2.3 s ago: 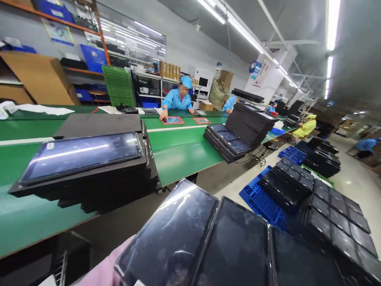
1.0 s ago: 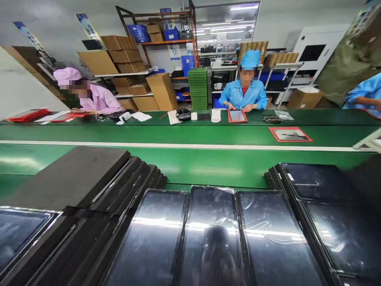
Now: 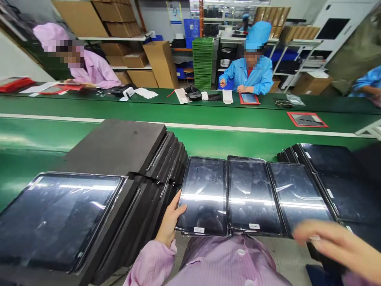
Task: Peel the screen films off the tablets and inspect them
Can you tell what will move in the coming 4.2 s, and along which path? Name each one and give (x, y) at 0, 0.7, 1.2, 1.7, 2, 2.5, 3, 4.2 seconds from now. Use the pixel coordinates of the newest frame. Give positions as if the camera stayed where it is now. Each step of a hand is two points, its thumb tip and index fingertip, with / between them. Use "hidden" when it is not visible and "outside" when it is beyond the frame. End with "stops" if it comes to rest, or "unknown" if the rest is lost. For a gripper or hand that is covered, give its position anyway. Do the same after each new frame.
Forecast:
clear screen film: (204, 195) (204, 197) (197, 229) (197, 196) (201, 171) (204, 187) stops
clear screen film: (252, 195) (251, 200) (246, 185) (246, 185) (246, 185) (246, 185) (252, 199) (245, 161)
clear screen film: (299, 197) (299, 186) stops
left hand: (187, 202)/(185, 187) (184, 202)/(184, 191) (184, 200)/(181, 188) (190, 175)/(187, 163) (189, 173)/(190, 164) (187, 175)/(181, 170) (230, 218)/(234, 196) (222, 185)/(233, 172)
right hand: (299, 239)/(291, 240) (227, 159)/(225, 157) (205, 254)/(209, 259) (223, 213)/(212, 217) (213, 165)/(213, 170) (239, 195)/(234, 199) (256, 166)/(254, 170) (260, 164)/(261, 170)

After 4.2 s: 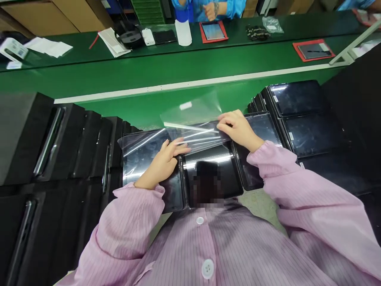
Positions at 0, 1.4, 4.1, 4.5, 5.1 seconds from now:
set of three black tablets: (210, 165) (210, 165) (201, 127) (236, 127) (224, 148)
clear screen film: (195, 123) (217, 152) hidden hidden hidden
clear screen film: (261, 139) (269, 169) hidden hidden hidden
left hand: (173, 159)/(188, 140) (239, 162)/(242, 151) (191, 169)/(186, 151) unknown
right hand: (218, 123)/(219, 130) (302, 154)/(289, 158) unknown

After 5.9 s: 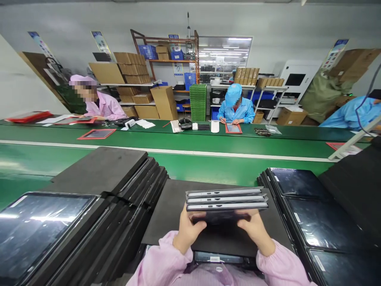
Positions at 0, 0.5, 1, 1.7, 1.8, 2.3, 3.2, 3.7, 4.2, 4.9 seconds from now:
set of three black tablets: (226, 203) (232, 217) (232, 230) (230, 224) (224, 222) (217, 216) (216, 218) (217, 221) (219, 218) (222, 210)
left hand: (206, 220)/(202, 207) (210, 241)/(206, 210) (209, 258)/(205, 216) (211, 187)/(207, 182) (211, 183)/(207, 173) (209, 174)/(210, 169) (211, 177)/(210, 168) (212, 180)/(210, 168) (215, 183)/(212, 167) (220, 183)/(216, 167)
right hand: (236, 221)/(234, 210) (254, 234)/(250, 205) (260, 249)/(253, 207) (227, 218)/(222, 199) (222, 211)/(219, 200) (215, 171)/(214, 168) (215, 176)/(214, 169) (215, 180)/(215, 168) (215, 181)/(216, 168) (218, 173)/(219, 168)

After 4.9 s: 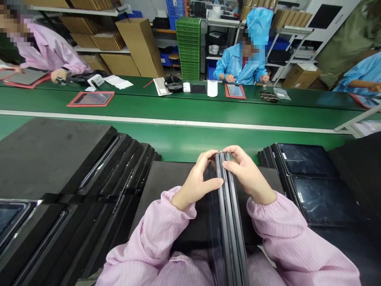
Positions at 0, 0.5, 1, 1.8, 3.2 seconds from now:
right hand: (223, 164)/(223, 154) (222, 172)/(222, 153) (219, 180)/(221, 149) (230, 203)/(232, 158) (232, 209)/(225, 166)

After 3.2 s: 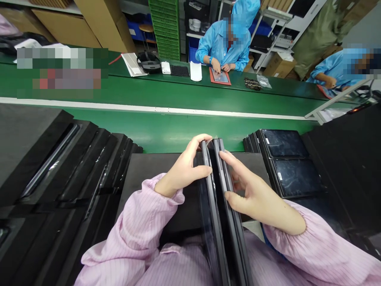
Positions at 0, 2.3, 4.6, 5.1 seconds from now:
set of three black tablets: (223, 211) (243, 254) (242, 239) (237, 234)
left hand: (212, 168)/(211, 140) (218, 201)/(207, 155) (224, 165)/(229, 122) (211, 149)/(221, 141)
right hand: (226, 195)/(217, 153) (274, 213)/(236, 152) (256, 162)/(236, 121) (237, 156)/(222, 140)

